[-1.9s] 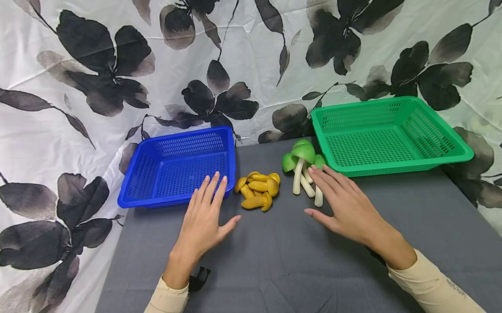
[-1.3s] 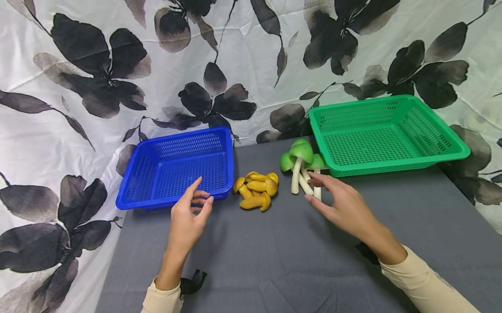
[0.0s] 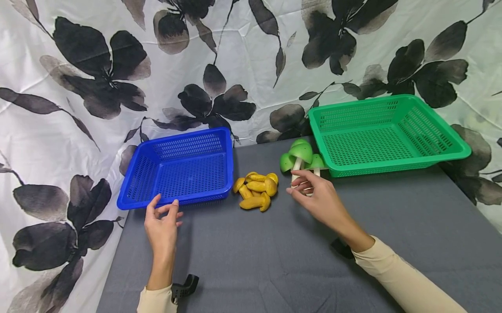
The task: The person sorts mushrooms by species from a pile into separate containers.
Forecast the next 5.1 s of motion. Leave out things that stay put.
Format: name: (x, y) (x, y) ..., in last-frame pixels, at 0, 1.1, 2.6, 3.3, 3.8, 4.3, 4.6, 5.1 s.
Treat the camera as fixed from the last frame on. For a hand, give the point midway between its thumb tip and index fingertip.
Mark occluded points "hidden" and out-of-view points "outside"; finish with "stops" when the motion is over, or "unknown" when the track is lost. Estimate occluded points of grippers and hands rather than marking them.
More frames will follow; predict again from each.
yellow toy mushroom: (263, 186) (262, 186) (267, 178) (259, 175) (250, 169) (235, 163) (228, 161) (219, 155)
right hand: (295, 182) (274, 180) (273, 169) (266, 165) (255, 160) (240, 152) (232, 150) (222, 145)

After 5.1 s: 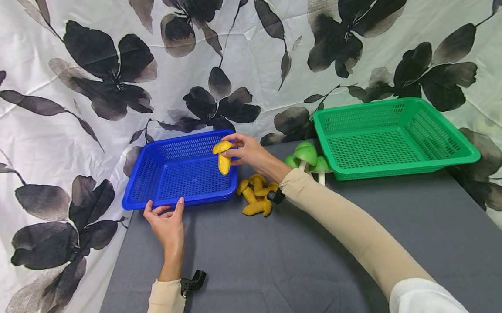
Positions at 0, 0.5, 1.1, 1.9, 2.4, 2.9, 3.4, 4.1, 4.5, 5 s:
yellow toy mushroom: (267, 190) (267, 190) (267, 190) (267, 190) (267, 190) (267, 190) (267, 190) (267, 196) (265, 200) (262, 195)
right hand: (227, 147) (218, 144) (223, 142) (249, 153) (259, 164) (271, 172) (275, 180) (276, 188) (274, 192) (272, 187)

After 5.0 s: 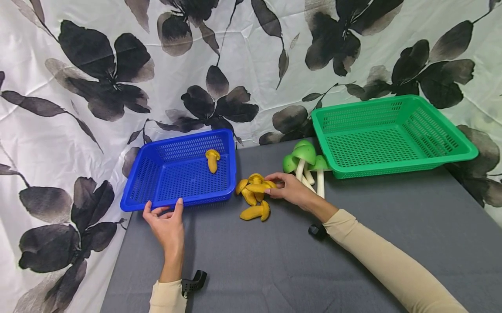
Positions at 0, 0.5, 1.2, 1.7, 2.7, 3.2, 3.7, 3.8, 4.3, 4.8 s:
yellow toy mushroom: (261, 188) (267, 189) (263, 184) (256, 178) (242, 166) (234, 160) (225, 154) (224, 153) (221, 152) (220, 149)
right hand: (271, 186) (272, 180) (267, 176) (262, 168) (247, 155) (239, 149) (230, 143) (229, 142) (226, 142) (225, 139)

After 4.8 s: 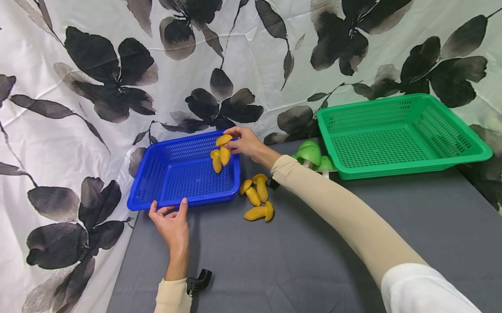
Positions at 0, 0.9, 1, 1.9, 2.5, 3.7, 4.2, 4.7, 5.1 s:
yellow toy mushroom: (224, 150) (226, 161) stops
yellow toy mushroom: (261, 188) (261, 188) (261, 188) (261, 188) (261, 188) (263, 190) (263, 189) (262, 183) (259, 176)
right hand: (229, 139) (250, 154) (252, 157) (261, 169) (265, 172) (264, 183) (265, 179) (264, 171) (262, 163)

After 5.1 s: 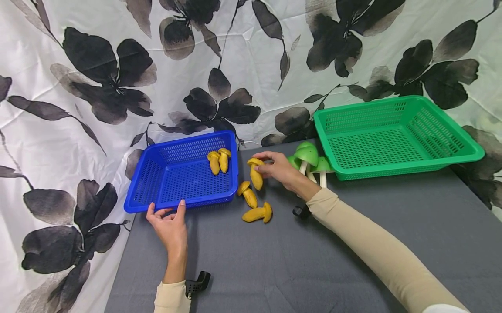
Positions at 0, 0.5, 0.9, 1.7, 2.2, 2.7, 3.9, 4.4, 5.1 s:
yellow toy mushroom: (256, 174) (249, 162) (243, 157) (233, 151) (227, 149) (220, 146) (199, 193) stops
right hand: (259, 163) (252, 151) (246, 146) (236, 139) (231, 137) (223, 134) (225, 130) (235, 140) (242, 151)

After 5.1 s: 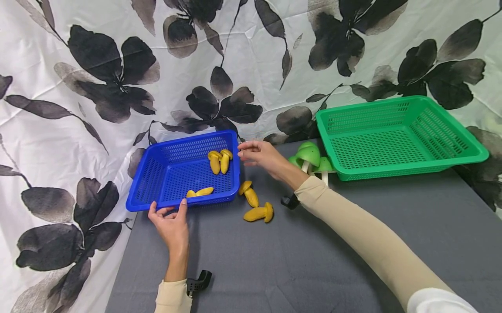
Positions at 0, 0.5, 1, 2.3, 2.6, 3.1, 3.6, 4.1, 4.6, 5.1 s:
yellow toy mushroom: (259, 213) (259, 213) (259, 213) (259, 216) (259, 218) (260, 216) (264, 210) (264, 205) (261, 192) (255, 173)
right hand: (244, 151) (252, 164) (262, 180) (271, 209) (267, 210) (264, 209) (266, 201) (266, 193) (262, 181) (257, 162)

